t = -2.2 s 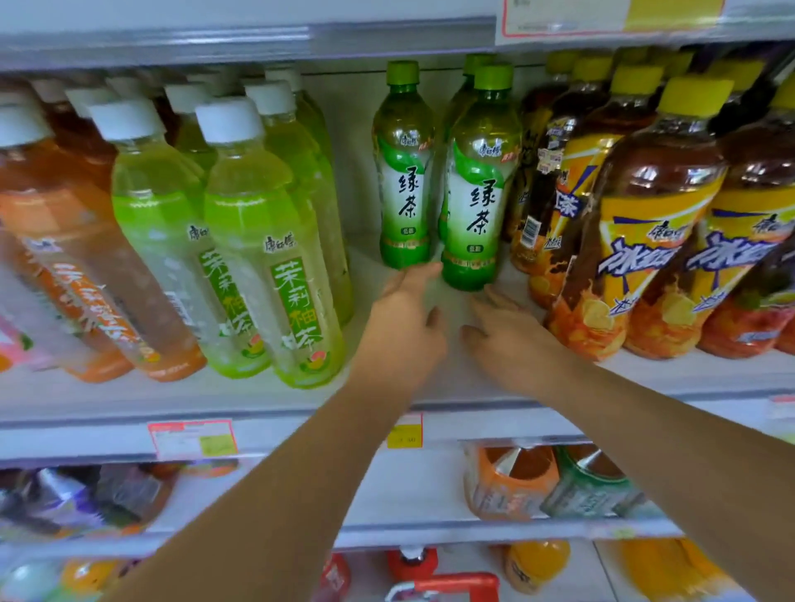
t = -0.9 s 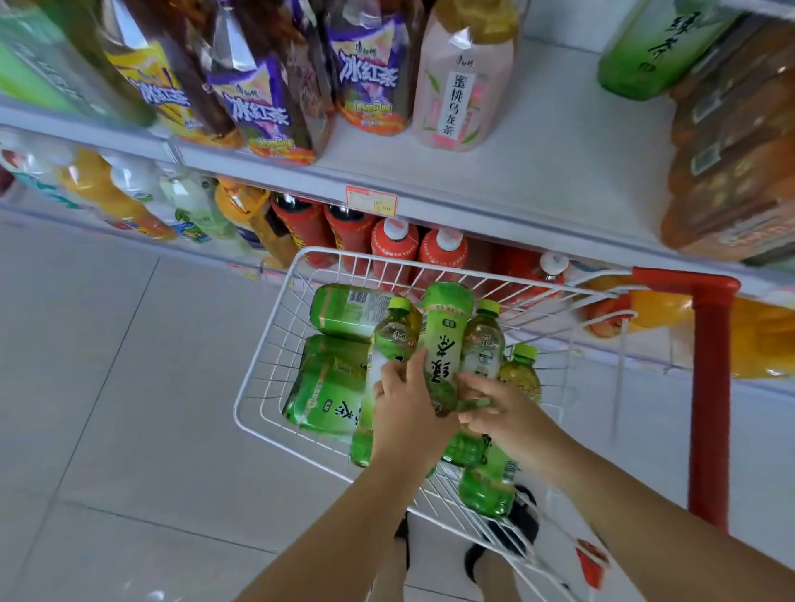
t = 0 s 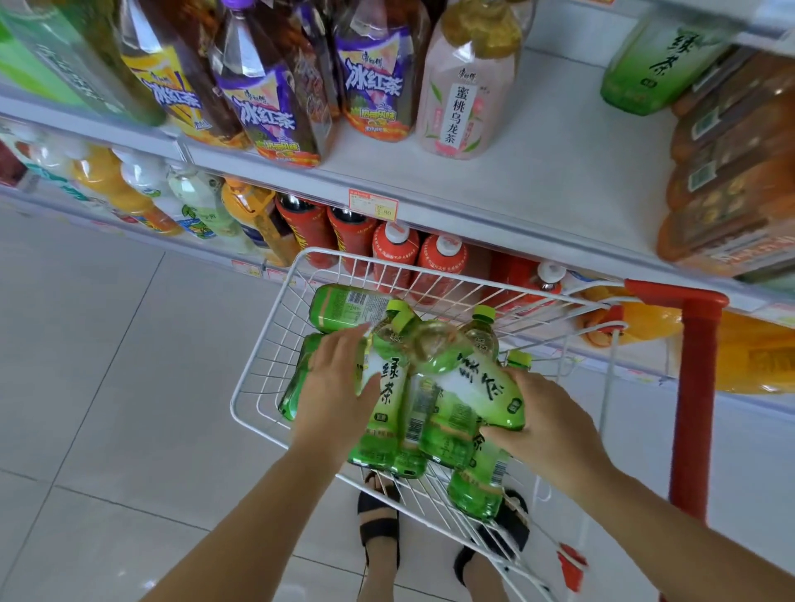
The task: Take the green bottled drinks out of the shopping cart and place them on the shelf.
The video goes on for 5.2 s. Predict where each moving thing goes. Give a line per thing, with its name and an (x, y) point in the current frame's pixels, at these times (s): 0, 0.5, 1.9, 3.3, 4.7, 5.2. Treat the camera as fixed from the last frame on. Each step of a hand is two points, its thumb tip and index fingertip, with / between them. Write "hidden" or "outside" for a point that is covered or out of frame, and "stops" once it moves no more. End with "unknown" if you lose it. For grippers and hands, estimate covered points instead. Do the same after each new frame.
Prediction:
small green tea bottle: (466, 372) (474, 354) hidden hidden hidden hidden
small green tea bottle: (384, 387) (389, 367) hidden hidden hidden hidden
small green tea bottle: (419, 416) (419, 416) hidden hidden (419, 382) (417, 396)
small green tea bottle: (455, 416) (455, 416) hidden hidden (467, 388) (509, 408)
left hand: (377, 371)/(367, 318) (397, 406)/(364, 341) unknown
right hand: (476, 423)/(493, 362) (467, 395)/(508, 341) unknown

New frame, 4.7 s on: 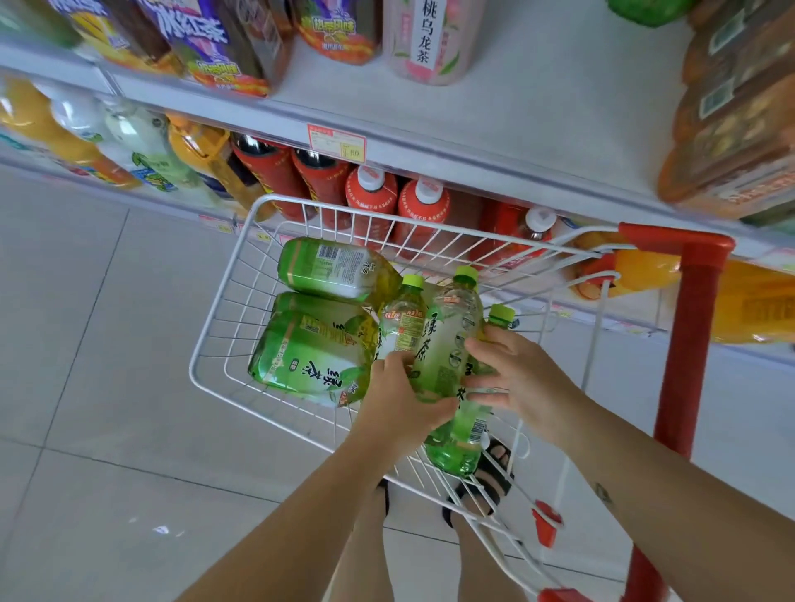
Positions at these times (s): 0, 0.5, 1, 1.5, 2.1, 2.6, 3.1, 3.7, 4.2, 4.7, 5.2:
small green tea bottle: (397, 341) (398, 355) (432, 347) outside hidden outside stops
small green tea bottle: (445, 348) (486, 366) (498, 365) outside outside outside stops
small green tea bottle: (467, 422) (467, 422) (467, 422) (467, 422) (467, 422) (467, 422) (467, 422) (467, 401) (460, 385) (549, 279) hidden
left hand: (456, 395)/(416, 350) (404, 345)/(378, 314) (452, 374)/(412, 315) unknown
right hand: (457, 344)/(462, 327) (470, 358)/(497, 329) (493, 373)/(525, 337) unknown

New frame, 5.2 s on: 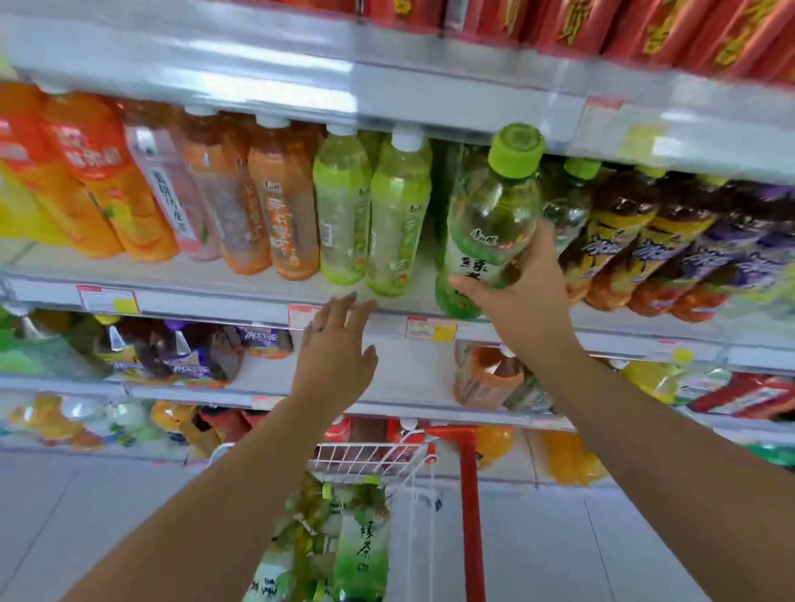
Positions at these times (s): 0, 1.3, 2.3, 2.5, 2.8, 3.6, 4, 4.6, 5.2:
small green tea bottle: (487, 230) (473, 259) stops
large green tea bottle: (363, 546) (363, 546) (361, 548) (374, 546) (423, 551) (467, 560) (442, 443) (383, 357) (404, 344)
white wire shopping cart with red handle: (348, 521) (348, 521) (348, 521) (340, 544) (390, 556) (438, 547) (428, 472) stops
left hand: (370, 344)/(370, 297) (365, 349)/(368, 306) (276, 573)/(276, 533) (287, 575)/(295, 531) (324, 576)/(344, 537) (381, 570)/(391, 536) (417, 465)/(424, 428) (375, 371)/(380, 347) (415, 367)/(391, 310)
right hand: (452, 278)/(500, 220) (465, 341)/(461, 298) (342, 531)/(368, 483) (364, 533)/(381, 485) (413, 543)/(432, 491) (453, 564)/(484, 508) (422, 461)/(469, 398) (374, 374)/(415, 334) (401, 365)/(438, 327)

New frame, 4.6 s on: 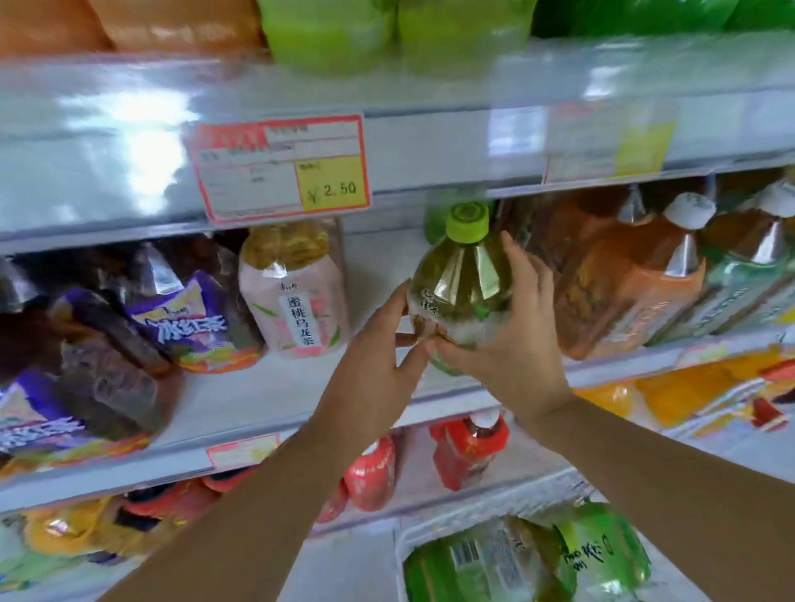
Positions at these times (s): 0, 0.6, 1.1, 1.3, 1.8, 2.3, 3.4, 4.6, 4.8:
large green tea bottle: (460, 288) (470, 264) (408, 224) (397, 211) (395, 195) stops
large green tea bottle: (484, 565) (484, 565) (484, 565) (484, 565) (484, 565) (484, 565) outside (487, 262) (491, 249)
left hand: (435, 334)/(438, 279) (488, 316)/(423, 224) (421, 272)/(395, 206) (417, 290)/(428, 240) (431, 303)/(441, 267) (481, 481)/(494, 467) (498, 509)/(509, 455) (488, 290)/(438, 208) (518, 289)/(439, 218)
right hand: (431, 342)/(496, 238) (467, 317)/(520, 228) (470, 410)/(472, 316) (469, 409)/(471, 315) (468, 408)/(473, 315) (578, 518)/(565, 499) (628, 487)/(645, 476) (536, 390)/(519, 342) (535, 390)/(517, 342)

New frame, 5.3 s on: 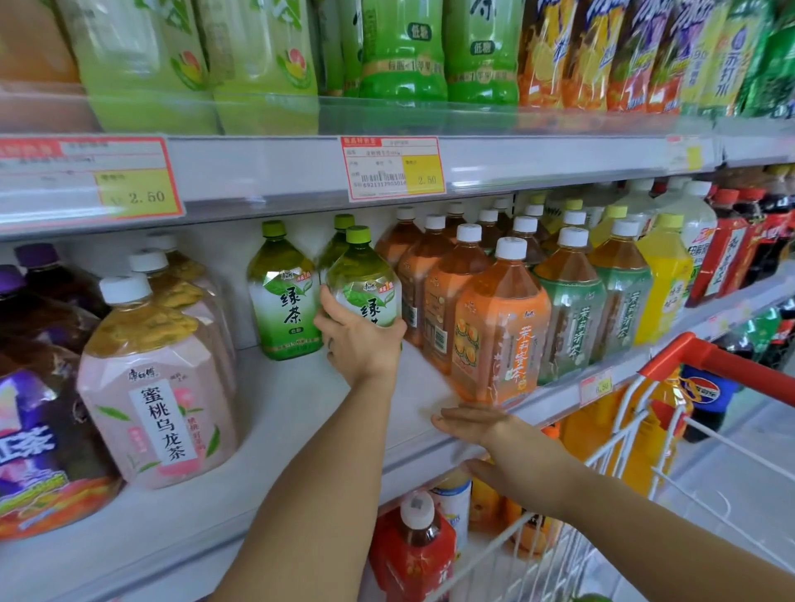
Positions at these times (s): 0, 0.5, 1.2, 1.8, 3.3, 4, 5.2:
large green tea bottle: outside outside outside outside (308, 361) (304, 327) (299, 313)
left hand: (404, 320)/(324, 287) (407, 336)/(338, 296) (478, 596)/(508, 554) (441, 577)/(489, 560) (343, 416)/(261, 334) (299, 404)/(330, 341) (457, 595)/(485, 556)
right hand: (457, 452)/(422, 404) (462, 455)/(425, 408) outside outside (479, 551)/(493, 567) (461, 540)/(484, 554) outside

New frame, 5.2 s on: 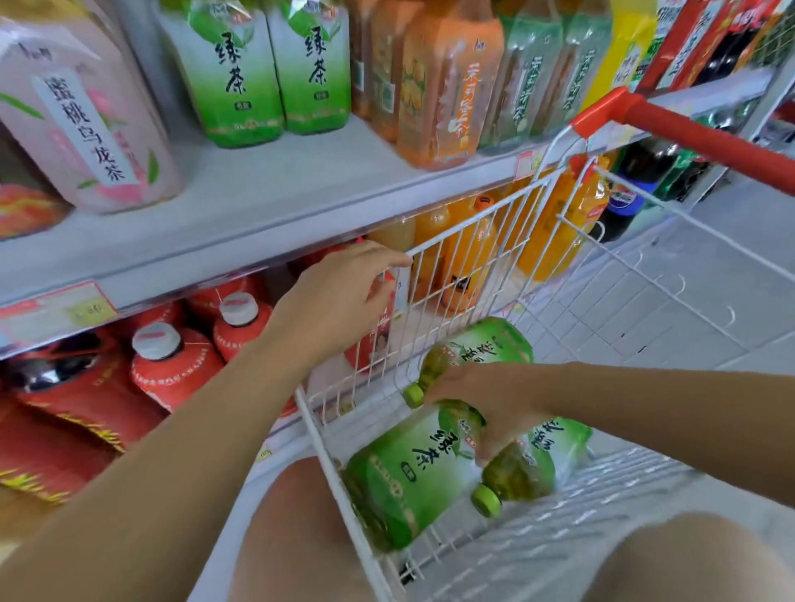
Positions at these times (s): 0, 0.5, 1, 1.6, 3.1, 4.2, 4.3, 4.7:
large green tea bottle: (416, 472) (415, 465) (475, 219) (296, 9) (342, 49) stops
large green tea bottle: (475, 356) (475, 356) (475, 356) (475, 356) (475, 356) (459, 369) (438, 381) (429, 394)
left hand: (390, 274)/(414, 253) (390, 272)/(415, 255) (484, 254)/(456, 114) (321, 88)/outside (354, 184)/(356, 142) (332, 294)/(358, 284) (332, 297)/(356, 287) (321, 310)/(348, 298)
right hand: (473, 463)/(417, 393) (470, 477)/(396, 394) (534, 234)/(445, 138) (290, 48)/(321, 12) (446, 246)/(435, 236) (444, 393)/(417, 321) (423, 395)/(413, 321) (417, 429)/(420, 319)

